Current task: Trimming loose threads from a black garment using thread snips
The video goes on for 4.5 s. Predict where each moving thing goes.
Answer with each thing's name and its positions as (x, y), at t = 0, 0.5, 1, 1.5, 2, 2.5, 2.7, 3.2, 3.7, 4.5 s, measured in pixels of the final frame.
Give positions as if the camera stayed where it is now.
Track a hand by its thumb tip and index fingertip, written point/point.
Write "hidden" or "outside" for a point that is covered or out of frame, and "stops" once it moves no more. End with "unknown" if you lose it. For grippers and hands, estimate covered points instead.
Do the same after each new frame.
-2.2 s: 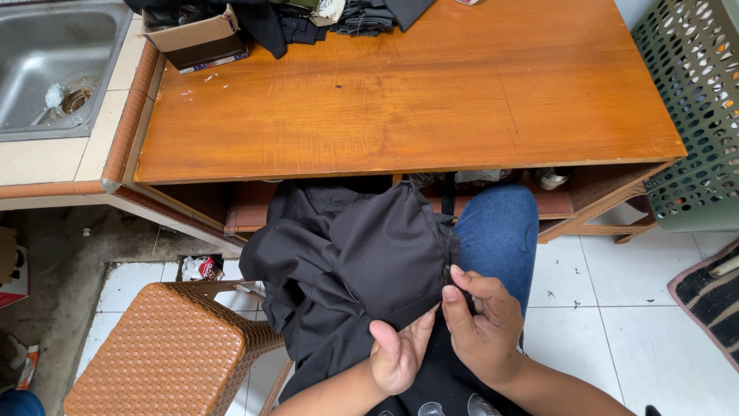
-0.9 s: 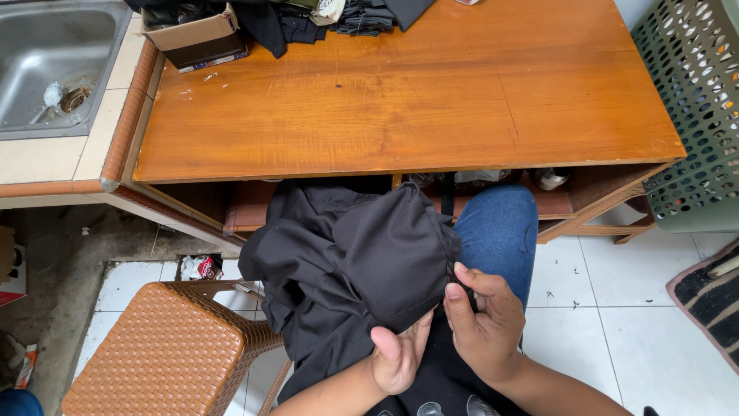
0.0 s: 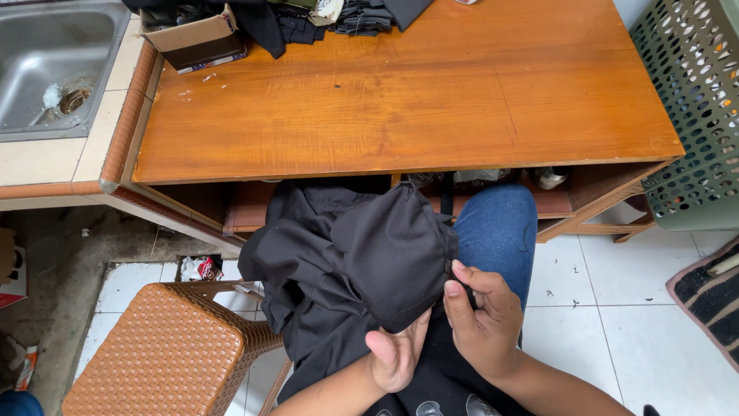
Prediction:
black thread snips: (469, 292) (470, 292) (526, 285) (494, 268) (519, 272) (481, 322) (487, 319) (512, 293) (475, 291) (478, 268)
left hand: (370, 335)/(423, 282) (370, 335)/(419, 282) (408, 347)/(393, 278) (409, 286)/(407, 246) (416, 304)/(407, 255) (408, 294)/(391, 246) (413, 294)/(395, 247) (402, 281)/(386, 235) (423, 291)/(409, 247) (393, 273)/(417, 261)
right hand: (453, 286)/(456, 272) (455, 284)/(456, 271) (545, 280)/(553, 261) (451, 261)/(456, 236) (486, 260)/(487, 259) (441, 318)/(444, 322) (451, 316)/(455, 318) (491, 276)/(490, 266) (448, 274)/(448, 278) (447, 261)/(470, 274)

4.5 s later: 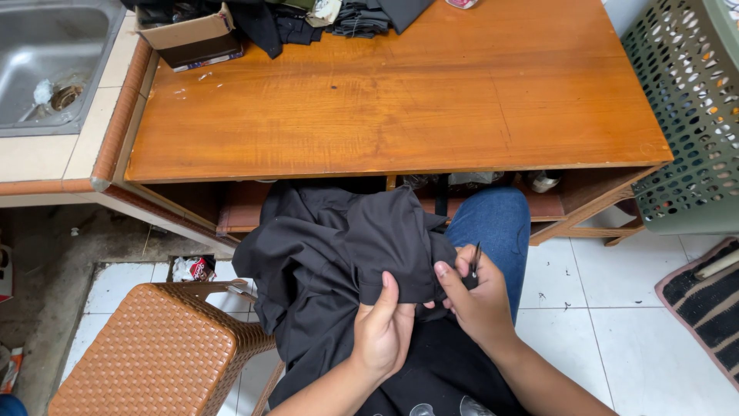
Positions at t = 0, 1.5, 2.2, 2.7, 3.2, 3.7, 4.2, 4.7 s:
black garment: (342, 268) (352, 281) (355, 287) (353, 283) stops
black thread snips: (472, 270) (522, 305) (466, 358) (465, 355) (460, 356) stops
left hand: (388, 275)/(412, 263) (433, 358)/(428, 353) (448, 360)/(442, 345) (448, 360)/(448, 349) (448, 362)/(446, 357) stops
right hand: (442, 263)/(464, 277) (528, 327)/(512, 301) (473, 339)/(480, 350) (474, 332)/(480, 349) (468, 334)/(477, 351) (468, 338)/(475, 350) (469, 336)/(482, 355) (468, 333)/(480, 354)

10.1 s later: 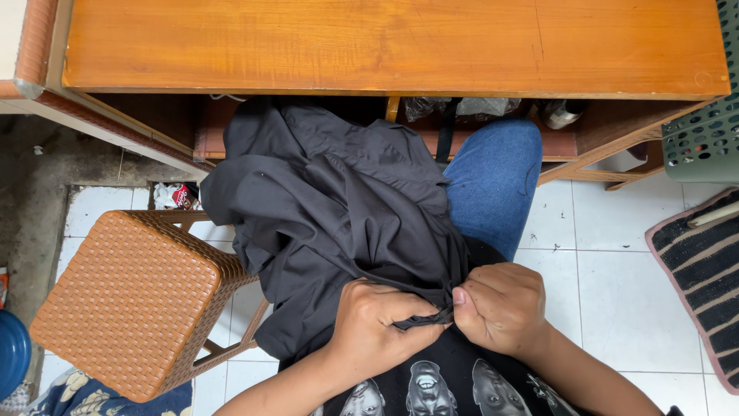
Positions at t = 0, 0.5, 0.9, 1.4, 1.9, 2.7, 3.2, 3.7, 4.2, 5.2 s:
black garment: (335, 223) (335, 224) (336, 226) (336, 225) (337, 227) (334, 229) (334, 238) (325, 230) (328, 230) (326, 224)
black thread snips: (449, 309) (445, 308) (445, 304) (443, 307) (442, 307) (524, 301) (498, 355) (638, 244) (508, 274) (495, 345)
left hand: (445, 314)/(434, 317) (443, 311)/(429, 316) (444, 312)/(431, 314) (442, 312)/(428, 314) (441, 310)/(428, 315) (448, 310)/(438, 299) (437, 310)/(437, 297) (430, 307)/(423, 288) (429, 309)/(405, 289) (418, 308)/(395, 274)
right hand: (460, 284)/(474, 305) (455, 283)/(477, 310) (457, 279)/(480, 306) (454, 281)/(477, 308) (453, 281)/(478, 308) (522, 271)/(514, 306) (443, 321)/(474, 329) (616, 211)/(634, 237) (454, 265)/(499, 285) (439, 303)/(482, 324)

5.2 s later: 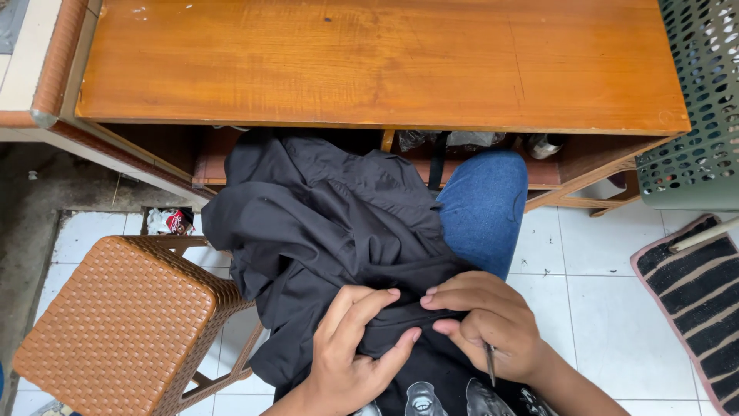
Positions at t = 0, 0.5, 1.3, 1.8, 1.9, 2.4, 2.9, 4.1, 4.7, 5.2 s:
black thread snips: (490, 361) (489, 330) (487, 309) (459, 340) (465, 340) (463, 332) (471, 331) (457, 343) (452, 325) (433, 325)
left hand: (416, 326)/(395, 293) (416, 329)/(415, 318) (428, 329)/(421, 324) (431, 338)/(427, 331) (431, 341)/(427, 329) (417, 345)/(391, 330) (441, 345)/(426, 325) (434, 335)/(426, 327) (428, 331)/(426, 329) (426, 332)/(424, 328)
right hand: (436, 321)/(476, 341) (432, 324)/(480, 335) (436, 306)/(478, 322) (473, 336)/(456, 323) (450, 391)/(431, 311) (429, 333)/(425, 321) (432, 330)/(431, 326) (431, 330)/(428, 325) (475, 330)/(443, 321) (441, 308)/(440, 316)

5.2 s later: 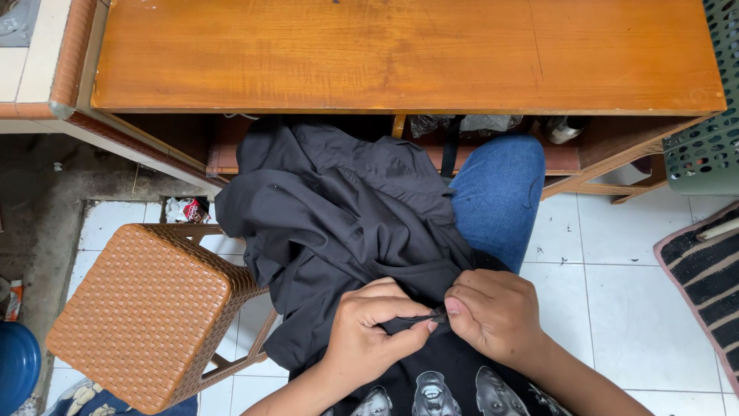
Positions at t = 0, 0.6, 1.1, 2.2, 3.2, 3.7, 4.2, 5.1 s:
black thread snips: (443, 313) (441, 314) (440, 314) (436, 314) (437, 314) (432, 316) (434, 314) (459, 312)
right hand: (452, 296)/(451, 304) (450, 296)/(452, 306) (449, 294)/(453, 307) (445, 295)/(452, 308) (446, 295)/(454, 310) (443, 295)/(454, 310) (445, 292)/(458, 310) (485, 271)/(471, 301)

